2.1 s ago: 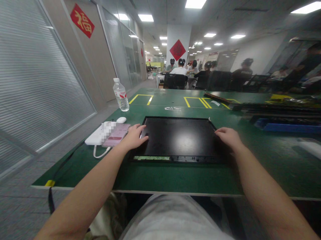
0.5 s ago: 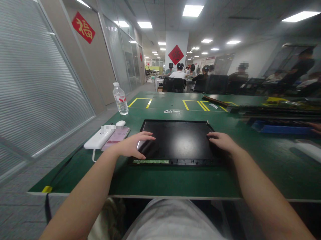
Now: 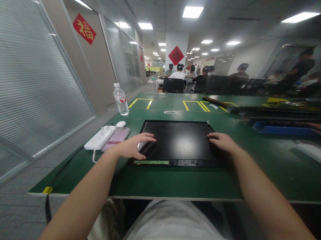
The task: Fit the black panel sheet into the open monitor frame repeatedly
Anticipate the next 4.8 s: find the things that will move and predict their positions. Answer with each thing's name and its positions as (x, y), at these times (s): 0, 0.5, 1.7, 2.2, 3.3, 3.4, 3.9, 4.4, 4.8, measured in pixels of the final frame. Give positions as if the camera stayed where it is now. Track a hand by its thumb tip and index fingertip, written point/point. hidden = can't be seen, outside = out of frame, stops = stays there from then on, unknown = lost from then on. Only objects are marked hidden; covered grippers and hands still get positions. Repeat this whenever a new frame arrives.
left hand: (144, 157)/(156, 142) (143, 139)/(144, 135) (140, 140)/(145, 136) (139, 139)/(143, 135) (138, 140)/(144, 134) (138, 141)/(145, 134) (140, 134)/(142, 125) (143, 132)/(140, 127) (143, 135)/(143, 129)
right hand: (211, 140)/(206, 137) (213, 137)/(210, 135) (218, 142)/(213, 138) (220, 143)/(214, 138) (218, 142)/(213, 138) (217, 142)/(213, 138) (218, 141)/(213, 139) stops

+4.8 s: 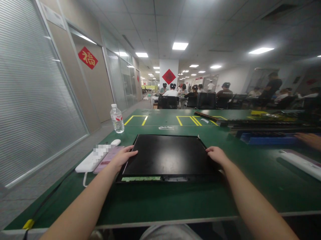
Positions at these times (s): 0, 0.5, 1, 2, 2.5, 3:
black panel sheet: (169, 154) (169, 153) (170, 152) (176, 144) (200, 135) (222, 136)
left hand: (139, 152)/(138, 146) (140, 150)/(139, 144) (140, 149)/(138, 142) (131, 140)/(133, 137) (143, 157)/(142, 151) (142, 160)/(142, 153)
right hand: (210, 154)/(205, 152) (210, 154)/(205, 153) (208, 153)/(205, 149) (214, 141)/(211, 135) (226, 140)/(228, 137) (236, 141)/(244, 140)

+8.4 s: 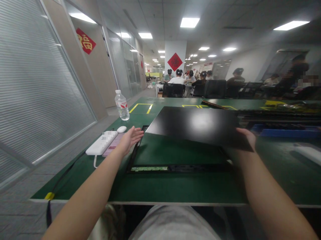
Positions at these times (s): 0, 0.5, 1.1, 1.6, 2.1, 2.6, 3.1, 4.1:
black panel sheet: (198, 125) (185, 133) (170, 135) (168, 136) (172, 137) (174, 140) stops
left hand: (135, 127)/(142, 129) (139, 129)/(145, 131) (135, 128)/(138, 124) (136, 128)/(137, 124) (139, 129)/(137, 126) (142, 133)/(139, 131) (145, 136)/(141, 133) (146, 138)/(143, 135)
right hand: (236, 130)/(237, 127) (226, 132)/(225, 130) (211, 138)/(205, 139) (213, 136)/(210, 136) (217, 136)/(215, 135) (216, 137)/(215, 136) (218, 137)/(217, 138) (217, 139)/(215, 139)

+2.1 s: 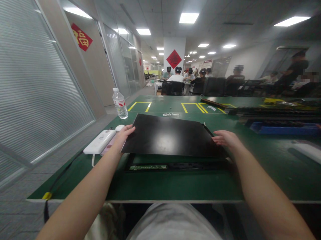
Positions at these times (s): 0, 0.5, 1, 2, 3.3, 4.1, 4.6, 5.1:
left hand: (137, 128)/(136, 124) (141, 131)/(137, 129) (144, 134)/(140, 131) (144, 136)/(142, 133) stops

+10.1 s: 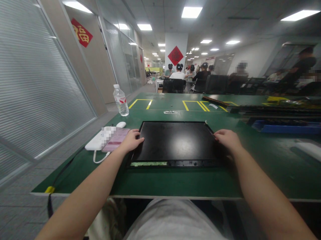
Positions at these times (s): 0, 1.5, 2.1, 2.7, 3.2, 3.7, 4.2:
left hand: (144, 139)/(142, 137) (148, 142)/(146, 134) (147, 157)/(153, 140) (144, 160)/(155, 141) (143, 161)/(155, 141) (145, 158)/(154, 141) (140, 140)/(146, 135)
right hand: (216, 136)/(214, 136) (217, 136)/(214, 136) (210, 139)/(206, 136) (210, 139)/(206, 135) (209, 140)/(204, 137) (209, 140)/(204, 138) (217, 136)/(213, 135)

